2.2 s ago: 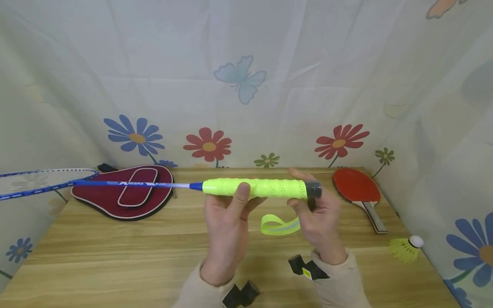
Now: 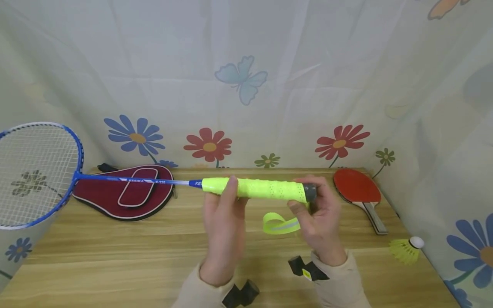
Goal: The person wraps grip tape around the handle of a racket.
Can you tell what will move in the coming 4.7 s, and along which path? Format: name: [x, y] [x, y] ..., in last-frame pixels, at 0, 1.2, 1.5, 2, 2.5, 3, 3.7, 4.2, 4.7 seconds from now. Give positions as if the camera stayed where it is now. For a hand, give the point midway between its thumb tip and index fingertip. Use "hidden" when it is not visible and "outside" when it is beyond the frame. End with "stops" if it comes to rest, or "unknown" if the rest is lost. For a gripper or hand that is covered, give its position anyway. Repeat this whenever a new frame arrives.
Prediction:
right hand: [286, 189] [291, 186] [288, 182] [297, 198] [290, 189] [288, 189] [291, 188] [293, 190] [290, 192]

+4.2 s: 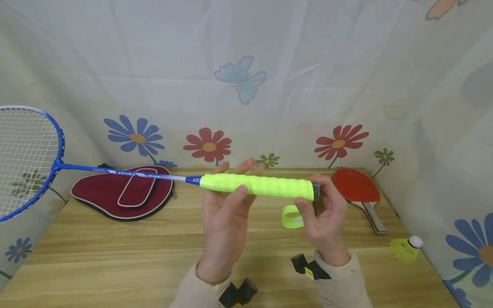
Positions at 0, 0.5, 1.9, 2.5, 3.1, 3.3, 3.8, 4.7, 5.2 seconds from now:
blue badminton racket: [150, 175] [145, 176] [154, 175] [150, 180] [148, 180] [151, 187] [152, 184] [148, 175] [154, 175]

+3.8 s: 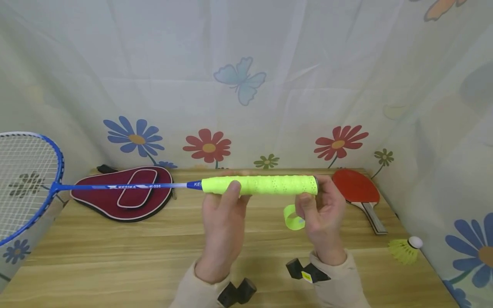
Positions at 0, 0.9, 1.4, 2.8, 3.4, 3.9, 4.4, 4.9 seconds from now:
blue badminton racket: [151, 186] [148, 176] [154, 177] [150, 177] [150, 178] [146, 175] [152, 176] [150, 186]
neon yellow grip tape: [263, 185] [257, 184] [263, 187] [255, 185] stops
right hand: [293, 186] [287, 193] [288, 192] [285, 195] [286, 187] [280, 190] stops

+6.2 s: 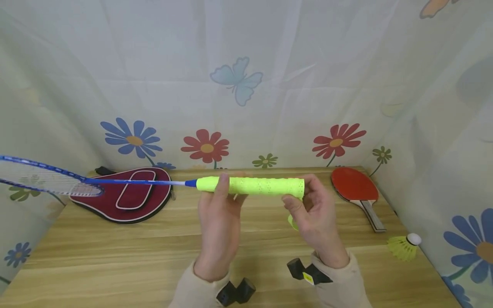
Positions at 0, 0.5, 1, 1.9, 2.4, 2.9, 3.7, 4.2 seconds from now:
blue badminton racket: [151, 182] [142, 181] [148, 182] [151, 189] [150, 185] [149, 181] [149, 177] [152, 172]

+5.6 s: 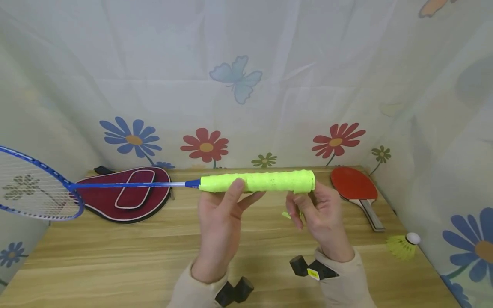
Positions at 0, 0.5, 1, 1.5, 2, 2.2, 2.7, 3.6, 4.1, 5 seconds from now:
blue badminton racket: [152, 184] [157, 181] [162, 178] [168, 184] [152, 180] [153, 180] [153, 190] stops
neon yellow grip tape: [260, 181] [263, 188] [262, 192] [266, 186] [259, 182] [261, 184] [260, 186] [259, 182] [257, 184] [257, 186]
right hand: [282, 192] [282, 190] [281, 191] [285, 186] [281, 183] [282, 184] [283, 184] [283, 178] [280, 185] [279, 185]

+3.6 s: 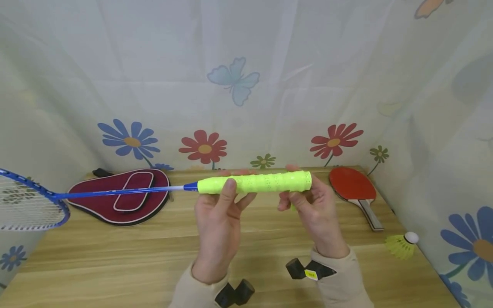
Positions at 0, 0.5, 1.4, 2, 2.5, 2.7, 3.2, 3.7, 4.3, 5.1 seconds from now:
blue badminton racket: [149, 190] [148, 189] [151, 191] [148, 185] [153, 182] [155, 186] [160, 184] [160, 185] [162, 188] [154, 190]
left hand: [227, 175] [226, 176] [227, 174] [228, 175] [229, 175] [231, 176] [238, 176] [236, 176] [236, 176] [232, 173]
right hand: [281, 179] [278, 186] [277, 186] [276, 185] [281, 184] [284, 190] [287, 187] [286, 186] [282, 185] [285, 178]

